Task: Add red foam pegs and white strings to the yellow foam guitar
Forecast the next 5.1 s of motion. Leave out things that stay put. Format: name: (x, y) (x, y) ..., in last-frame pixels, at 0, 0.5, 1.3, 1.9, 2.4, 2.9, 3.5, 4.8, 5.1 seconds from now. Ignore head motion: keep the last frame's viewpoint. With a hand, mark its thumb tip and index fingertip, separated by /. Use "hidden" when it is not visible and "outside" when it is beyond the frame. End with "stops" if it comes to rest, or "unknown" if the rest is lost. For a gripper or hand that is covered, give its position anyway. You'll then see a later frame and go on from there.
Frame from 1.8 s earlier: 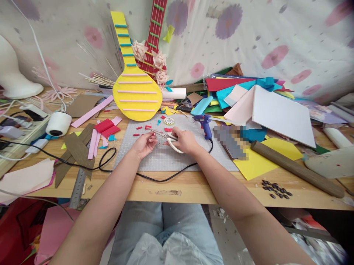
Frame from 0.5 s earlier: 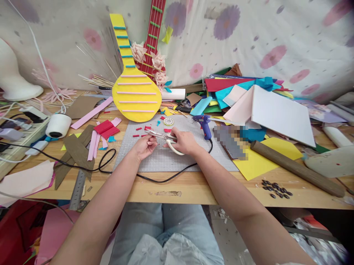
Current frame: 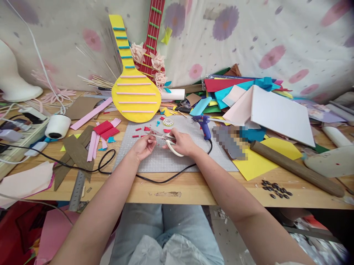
white-handled scissors: (168, 140) (169, 138) (168, 139) (182, 130) (186, 128) stops
thin blue foam strip: hidden hidden hidden (178, 150) (178, 150) (178, 150) (175, 142) (179, 133) (177, 133)
small red foam square: (147, 129) (147, 129) (147, 129) (147, 129) (147, 129) (147, 129) (147, 129) (147, 129) (121, 137)
small red foam peg: (153, 135) (153, 133) (152, 135) (152, 132) (137, 129) (135, 133) (134, 137) stops
left hand: (153, 136)/(152, 133) (153, 133)/(153, 133) (152, 135)/(152, 134) (153, 131)/(152, 130) (139, 129)/(141, 129) (145, 139)/(147, 135) (134, 131)/(134, 130) (145, 154)/(153, 150) (117, 148)/(121, 148)
right hand: (163, 145)/(170, 137) (165, 142)/(172, 137) (165, 143)/(172, 137) (183, 134)/(188, 127) (177, 127)/(178, 133) (176, 138)/(177, 134) (179, 145)/(177, 141) (179, 136)/(175, 131) (179, 136)/(174, 131)

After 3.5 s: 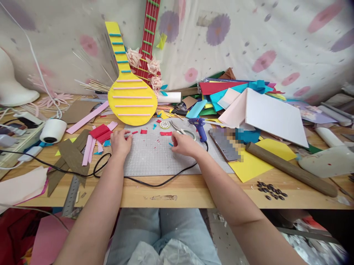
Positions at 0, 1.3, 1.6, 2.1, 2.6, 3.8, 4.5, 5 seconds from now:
thin blue foam strip: (171, 145) (175, 136) (174, 136) (174, 135) (175, 134) stops
flat red foam strip: (166, 133) (166, 133) (166, 133) (147, 143) (122, 156) (123, 153) stops
small red foam square: (144, 132) (144, 132) (117, 141) (116, 139) hidden hidden hidden hidden
small red foam peg: (134, 132) (134, 132) (134, 132) (134, 132) (134, 132) (132, 140) (142, 126) hidden
left hand: (131, 135)/(130, 133) (141, 158)/(150, 153) (113, 152)/(117, 152) (167, 151)/(168, 141) (121, 153)/(128, 146) (130, 139)/(129, 140) (140, 127)/(137, 125) (143, 127)/(140, 125)
right hand: (175, 148)/(173, 144) (176, 138)/(171, 134) (175, 139)/(171, 134) (176, 139)/(172, 134) (176, 137)/(174, 132) (175, 136)/(173, 133) (175, 136)/(174, 132) (177, 133)/(174, 130)

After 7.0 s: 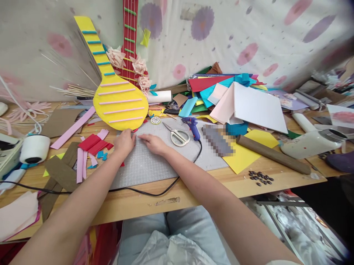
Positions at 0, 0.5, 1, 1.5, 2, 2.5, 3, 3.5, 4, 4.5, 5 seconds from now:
small red foam peg: (135, 131) (145, 128) (162, 135) hidden hidden hidden hidden hidden hidden hidden hidden
left hand: (135, 134)/(132, 132) (143, 131)/(144, 131) (164, 142)/(162, 123) (172, 148)/(170, 140) (129, 142)/(125, 130) (116, 141)/(116, 135) (134, 143)/(132, 145) (129, 139)/(128, 140) (109, 139)/(111, 136) (149, 158)/(150, 147) (146, 143)/(135, 126)
right hand: (148, 139)/(140, 134) (155, 127)/(153, 129) (162, 128)/(153, 130) (174, 123)/(173, 126) (168, 123)/(168, 127) (168, 124)/(167, 128) (168, 125)/(168, 129) stops

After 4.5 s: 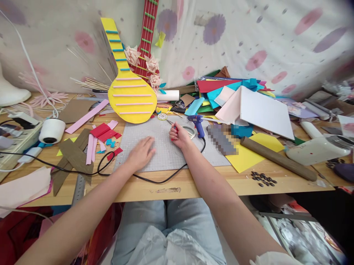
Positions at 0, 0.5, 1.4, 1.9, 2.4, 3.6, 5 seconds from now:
yellow foam guitar: (131, 91) (131, 91) (130, 91) (135, 93) (135, 94) (133, 125) (137, 126)
left hand: (154, 149)/(155, 139) (152, 134)/(143, 117) (121, 110)/(108, 99) unknown
right hand: (174, 120)/(174, 126) (174, 121)/(174, 125) (160, 110)/(162, 110) (152, 111)/(152, 107) unknown

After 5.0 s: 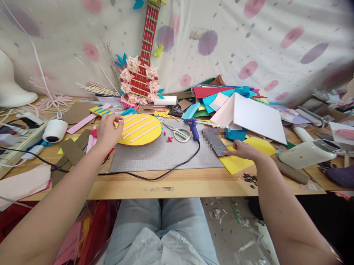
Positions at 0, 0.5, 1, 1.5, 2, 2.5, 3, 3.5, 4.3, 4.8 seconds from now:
left hand: (121, 121)/(122, 121) (132, 126)/(130, 128) (130, 125)/(131, 126) (147, 130)/(145, 129) (141, 133)/(142, 134) (144, 139)/(144, 141) (145, 139)/(145, 142) (148, 135)/(148, 136) (158, 130)/(160, 132) (158, 130)/(160, 131)
right hand: (223, 152)/(234, 149) (185, 137)/(186, 141) (168, 131)/(169, 135) (145, 132)/(148, 135) (180, 131)/(189, 138) (179, 135)/(187, 141) (159, 134)/(161, 130) (158, 135)/(160, 135) (159, 136)/(162, 138) (191, 129)/(195, 137)

